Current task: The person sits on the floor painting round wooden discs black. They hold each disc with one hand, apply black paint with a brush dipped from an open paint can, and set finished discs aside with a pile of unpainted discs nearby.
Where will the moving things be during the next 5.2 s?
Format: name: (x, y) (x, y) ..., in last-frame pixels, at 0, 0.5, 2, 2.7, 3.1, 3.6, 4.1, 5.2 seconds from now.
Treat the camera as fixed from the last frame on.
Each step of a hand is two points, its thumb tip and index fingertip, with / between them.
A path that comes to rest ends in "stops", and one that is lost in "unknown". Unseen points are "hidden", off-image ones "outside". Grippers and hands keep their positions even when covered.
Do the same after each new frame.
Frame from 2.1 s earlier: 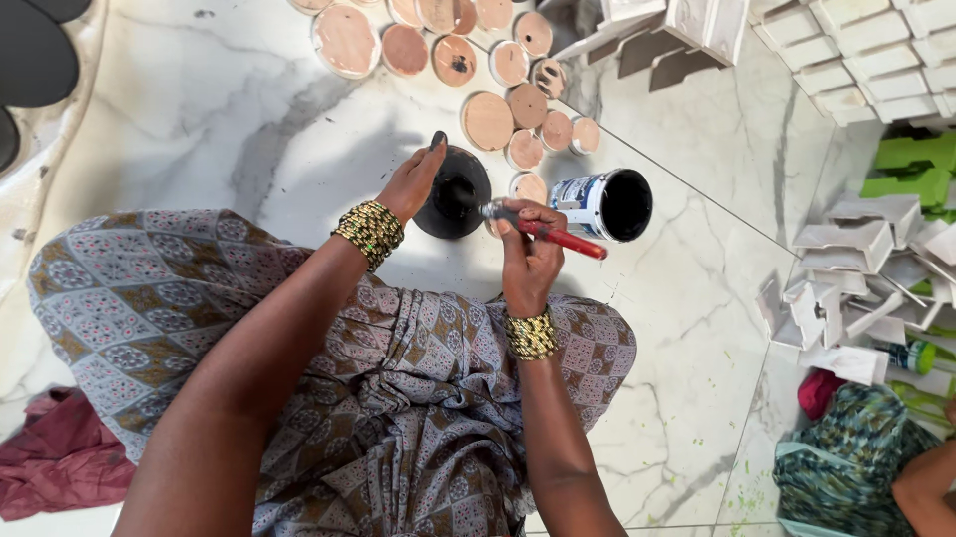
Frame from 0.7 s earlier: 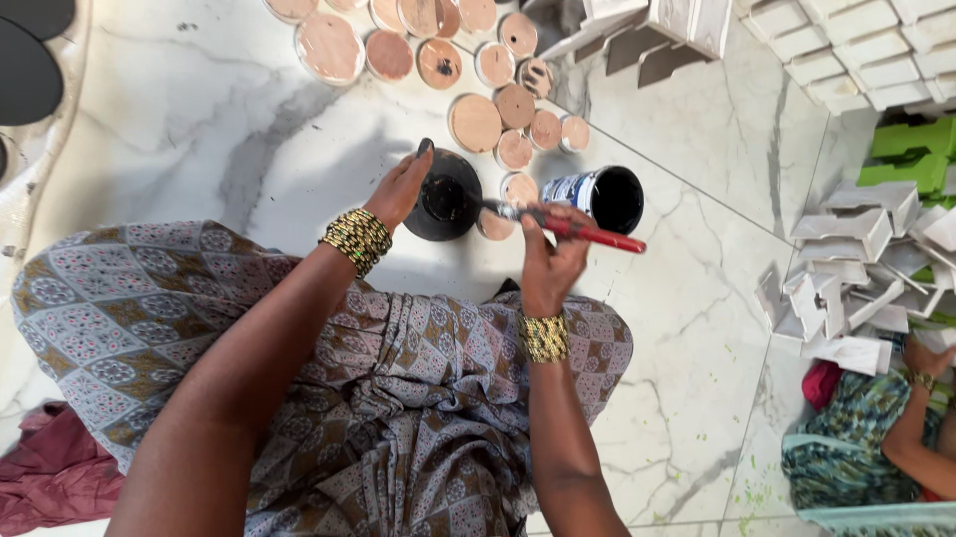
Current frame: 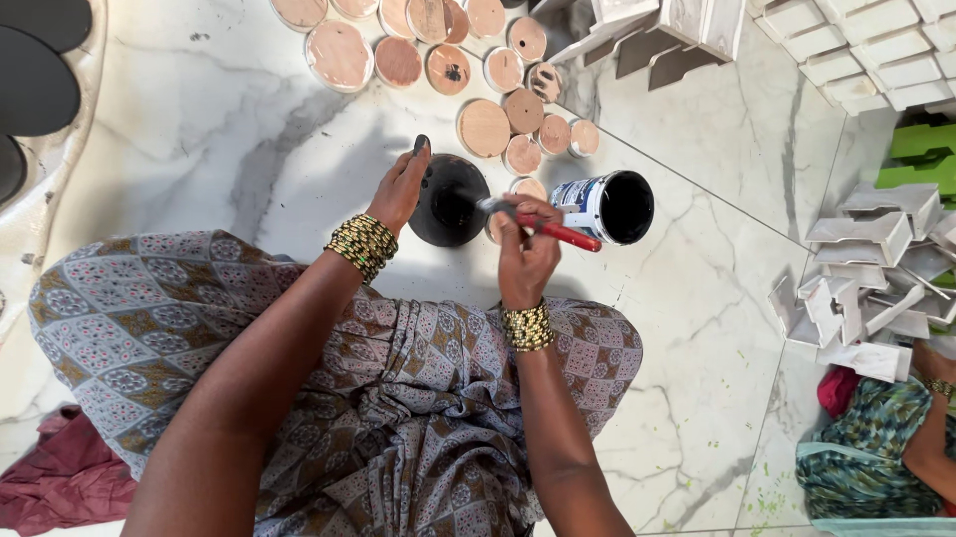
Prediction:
red-handled paintbrush: (530, 221) (519, 228) (554, 246) (571, 240) (571, 243) (622, 295) (627, 305) (644, 234)
small black-painted wooden disc: (450, 201) (451, 202) (449, 201) (444, 204) (443, 202) (464, 201) (472, 181) (440, 177)
left hand: (428, 143)/(437, 149) (429, 146)/(436, 152) (429, 149)/(433, 155) (439, 243)/(443, 147) (432, 236)/(443, 147) (457, 251)/(452, 134) (460, 233)/(446, 114) (435, 209)/(398, 105)
right hand: (503, 215)/(522, 206) (490, 228)/(512, 215) (531, 239)/(560, 233) (567, 240)/(590, 240) (565, 243)/(590, 240) (604, 292)/(650, 293) (598, 297)/(654, 293) (630, 226)/(656, 226)

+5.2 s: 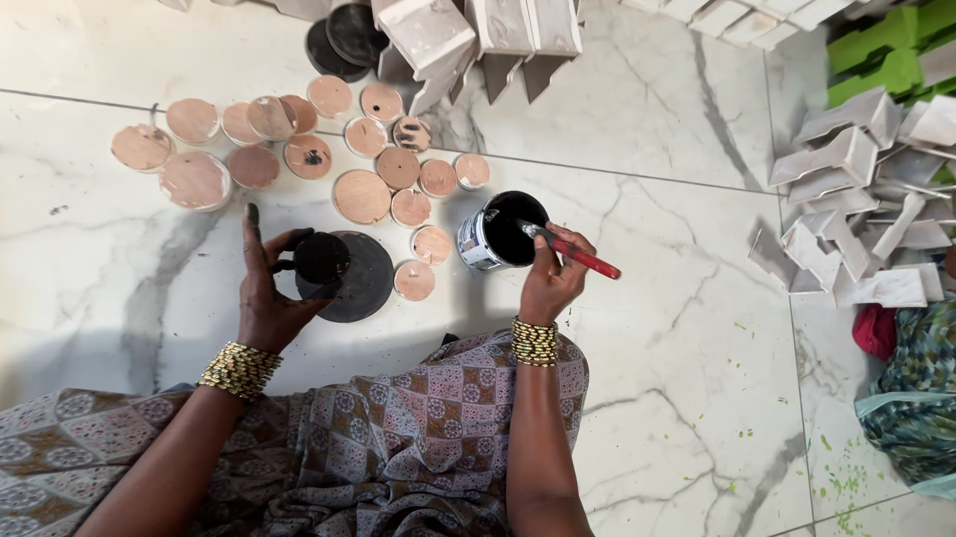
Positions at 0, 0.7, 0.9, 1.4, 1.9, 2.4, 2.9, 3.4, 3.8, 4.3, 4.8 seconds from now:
red-handled paintbrush: (556, 243) (590, 265) (581, 253) (494, 273) (460, 296) (466, 302) (468, 293) (478, 293) (471, 292) (466, 289) (425, 307)
small black-painted wooden disc: (321, 258) (324, 242) (326, 235) (334, 233) (337, 237) (335, 235) (337, 235) (335, 235) (340, 243) (348, 246) (350, 244)
left hand: (333, 288)/(245, 209) (334, 281)/(235, 201) (341, 275)/(237, 193) (355, 275)/(250, 186) (360, 283)/(263, 190) (358, 279)/(257, 186) (359, 278)/(254, 185) (358, 273)/(244, 182) (364, 284)/(262, 187) (369, 288)/(277, 189) (369, 283)/(278, 186)
right hand: (541, 239)/(564, 232) (605, 270)/(609, 273) (598, 263)/(601, 265) (486, 278)/(526, 261) (442, 302)/(472, 285) (445, 305)/(473, 291) (448, 297)/(481, 283) (451, 290)/(494, 279) (447, 293)/(484, 280) (430, 282)/(460, 275) (400, 308)/(427, 300)

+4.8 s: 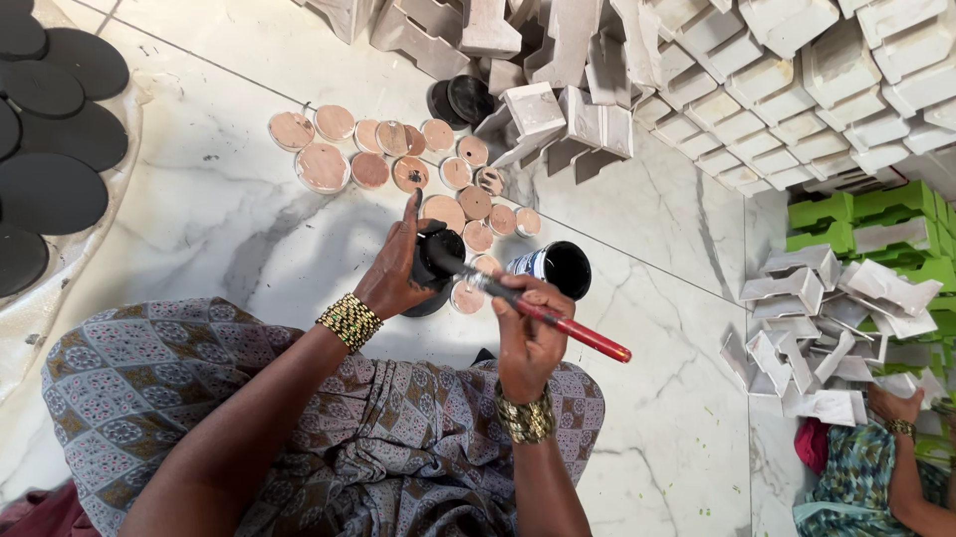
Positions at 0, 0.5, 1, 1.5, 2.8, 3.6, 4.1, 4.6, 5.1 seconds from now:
red-handled paintbrush: (526, 304) (542, 305) (555, 298) (549, 307) (546, 292) (525, 302) (516, 302) (500, 292) (498, 295)
small black-painted wooden disc: (442, 252) (442, 249) (443, 248) (441, 247) (436, 245) (405, 277) (398, 280) stops
left hand: (442, 289)/(409, 192) (439, 289)/(409, 192) (440, 291)/(412, 194) (436, 290)/(409, 195) (430, 288)/(402, 190) (399, 301)/(398, 216) (386, 311)/(396, 226) (384, 303)/(406, 227) (396, 297)/(391, 216)
right hand: (502, 302)/(532, 298) (525, 303)/(568, 296) (546, 298)/(585, 289) (525, 302)/(559, 294) (536, 291)/(572, 282) (512, 296)/(542, 293) (502, 297)/(529, 295) (485, 290)/(513, 288) (477, 293)/(506, 290)

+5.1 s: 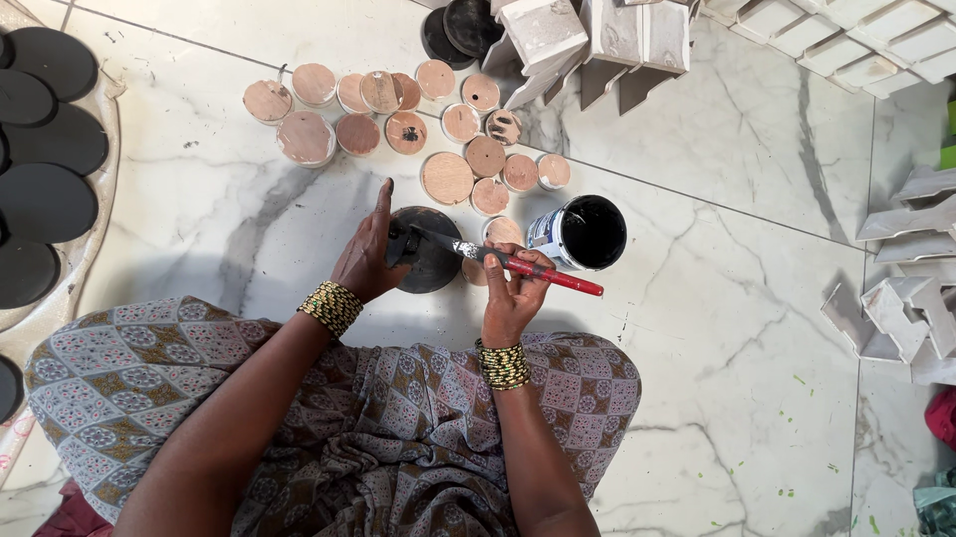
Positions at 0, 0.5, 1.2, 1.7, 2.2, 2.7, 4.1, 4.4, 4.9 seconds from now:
red-handled paintbrush: (511, 261) (513, 262) (511, 256) (511, 255) (541, 266) (512, 248) (485, 268) (564, 275) (550, 275)
small black-painted wooden disc: (402, 245) (394, 241) (382, 235) (379, 234) (413, 250) (421, 244) (421, 244) (425, 249) (426, 253)
left hand: (406, 267)/(382, 181) (406, 263)/(370, 174) (397, 248)/(347, 166) (397, 248)/(344, 165) (413, 257)/(388, 176) (388, 192)/(367, 179) (381, 195)/(370, 182) (417, 282)/(421, 197) (418, 283)/(430, 200)
right hand: (487, 260)/(521, 254) (495, 257)/(529, 252) (497, 259)/(526, 253) (496, 254)/(526, 249) (533, 262)/(561, 261) (504, 240)/(536, 231) (464, 270)/(487, 257) (552, 273)/(580, 271) (541, 272)/(567, 269)

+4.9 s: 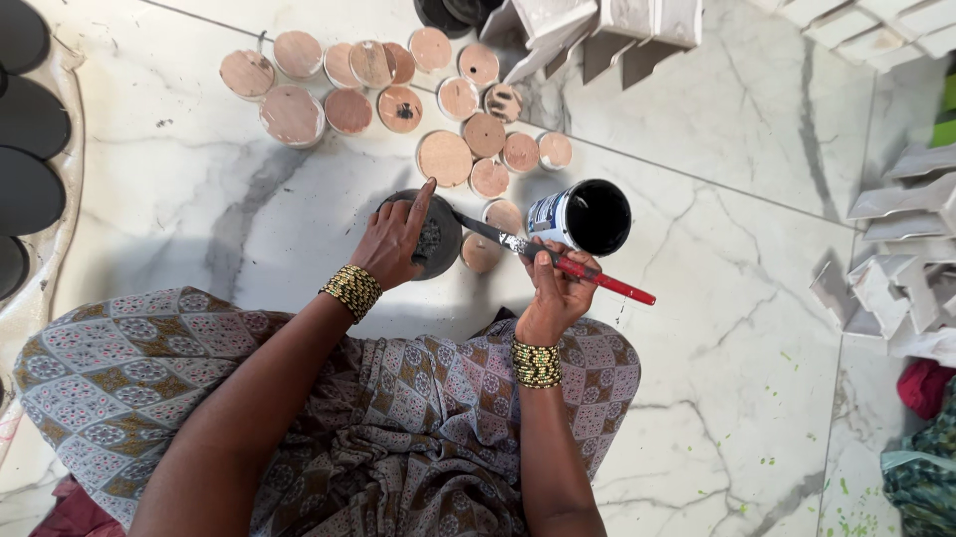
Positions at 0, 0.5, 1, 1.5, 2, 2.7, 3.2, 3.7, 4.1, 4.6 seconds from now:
red-handled paintbrush: (553, 260) (601, 267) (598, 326) (605, 309) (558, 341) (517, 316) (536, 319) (562, 321) (582, 289) (554, 259)
small black-painted wooden disc: (423, 236) (416, 163) (382, 171) (391, 204) (392, 206) (416, 212) (411, 202) (402, 187) (407, 174) (381, 157)
left hand: (414, 265)/(426, 179) (388, 160)/(409, 143) (351, 184)/(363, 124) (386, 239)/(337, 94) (413, 245)/(302, 115) (430, 246)/(383, 147) (419, 245)/(374, 142) (389, 215)/(337, 113) (378, 189)/(385, 151) (357, 170)/(374, 164)
right hand: (544, 256)/(570, 253) (598, 271)/(643, 267) (578, 329)/(642, 324) (593, 306)/(666, 311) (523, 324)/(575, 329) (464, 287)/(509, 292) (505, 294)/(558, 306) (529, 313)/(584, 322) (555, 277)/(608, 287) (553, 262)/(585, 263)

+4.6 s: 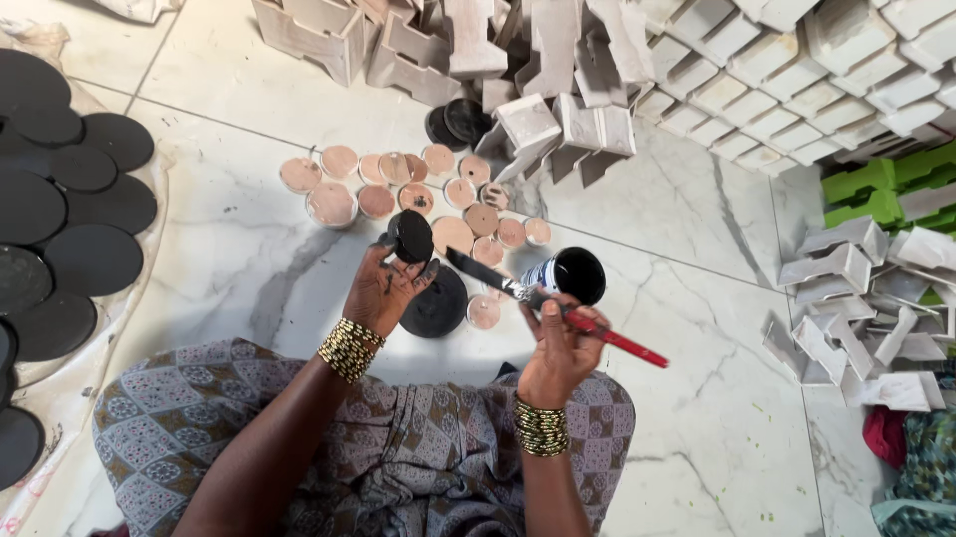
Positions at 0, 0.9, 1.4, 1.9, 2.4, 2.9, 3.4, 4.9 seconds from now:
red-handled paintbrush: (553, 306) (527, 315) (557, 315) (510, 318) (503, 349) (529, 331) (535, 334) (550, 318)
small black-painted wooden disc: (409, 236) (400, 234) (410, 270) (412, 299) (411, 304) (414, 285) (225, 217) outside
left hand: (386, 248)/(399, 244) (386, 244)/(382, 242) (427, 290)/(383, 208) (401, 330)/(406, 243) (393, 327)/(409, 248) (419, 308)/(405, 218) (254, 241)/(138, 139) outside
right hand: (552, 307)/(577, 308) (523, 314)/(549, 313) (552, 313)/(578, 314) (503, 316)/(525, 314) (495, 344)/(514, 341) (523, 327)/(542, 329) (527, 327)/(548, 326) (544, 306)/(563, 310)

